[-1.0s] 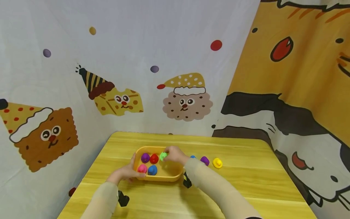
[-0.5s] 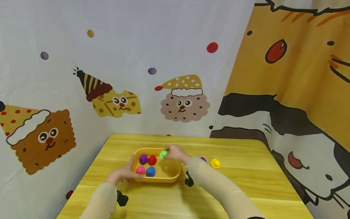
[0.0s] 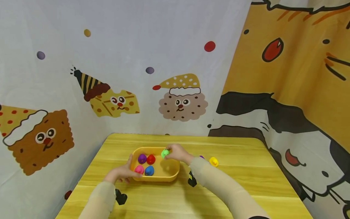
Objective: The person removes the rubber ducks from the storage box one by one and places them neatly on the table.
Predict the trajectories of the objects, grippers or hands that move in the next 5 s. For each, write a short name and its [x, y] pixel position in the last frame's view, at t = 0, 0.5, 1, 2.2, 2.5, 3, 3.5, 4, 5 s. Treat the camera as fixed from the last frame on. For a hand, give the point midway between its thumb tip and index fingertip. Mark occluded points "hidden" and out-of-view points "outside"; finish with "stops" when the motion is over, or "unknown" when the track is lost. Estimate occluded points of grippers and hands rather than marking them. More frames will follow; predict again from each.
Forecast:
green rubber duck: [165, 154] [171, 153] [178, 151] [204, 147] [208, 148] [217, 150] [223, 154] [225, 158] [226, 161]
right hand: [165, 155] [170, 154] [177, 152] [204, 148] [209, 149] [218, 151] [224, 155] [226, 159] [227, 162]

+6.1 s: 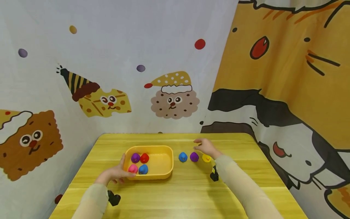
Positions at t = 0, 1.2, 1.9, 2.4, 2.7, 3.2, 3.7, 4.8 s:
red rubber duck: [144, 158] [144, 158] [144, 158] [144, 158] [144, 158] [144, 159] [145, 155] [149, 152]
right hand: [195, 145] [150, 154] [143, 159] [142, 160] [142, 161] [143, 161] [144, 158] [146, 155]

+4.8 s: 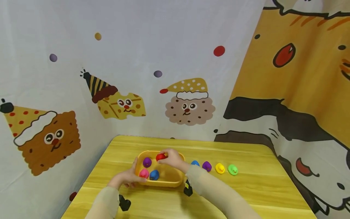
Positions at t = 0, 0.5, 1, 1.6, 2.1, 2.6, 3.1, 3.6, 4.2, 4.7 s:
red rubber duck: [161, 158] [166, 156] [172, 155] [180, 158] [188, 161] [196, 166] [196, 174] [196, 178] stops
right hand: [158, 160] [163, 158] [169, 157] [178, 159] [186, 162] [194, 168] [195, 175] [194, 179] stops

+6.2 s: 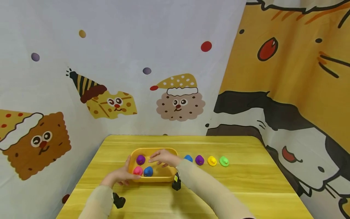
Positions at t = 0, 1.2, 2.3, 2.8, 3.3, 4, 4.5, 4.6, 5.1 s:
blue rubber duck: [148, 172] [148, 173] [151, 165] [155, 160] [157, 159] [161, 157] [165, 157] [166, 157] [172, 156]
right hand: [149, 161] [145, 173] [149, 166] [152, 161] [156, 160] [159, 158] [164, 157] [165, 157] [171, 156]

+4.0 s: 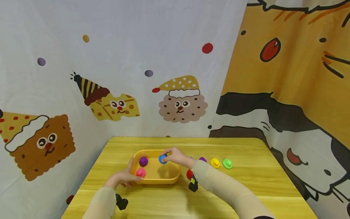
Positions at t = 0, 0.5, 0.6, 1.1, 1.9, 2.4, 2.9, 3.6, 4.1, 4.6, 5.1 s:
blue rubber duck: [163, 159] [168, 158] [169, 159] [174, 158] [186, 160] [193, 163] [199, 167] [203, 173] stops
right hand: [161, 159] [166, 159] [167, 159] [173, 158] [184, 159] [192, 163] [198, 166] [203, 171] [204, 173] stops

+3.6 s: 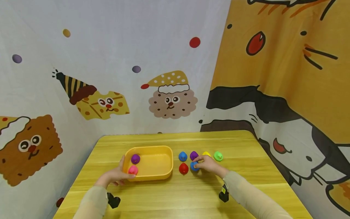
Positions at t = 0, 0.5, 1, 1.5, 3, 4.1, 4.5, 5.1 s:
right hand: [194, 165] [195, 167] [196, 168] [196, 169] [162, 156] [137, 162] [134, 167] [132, 168]

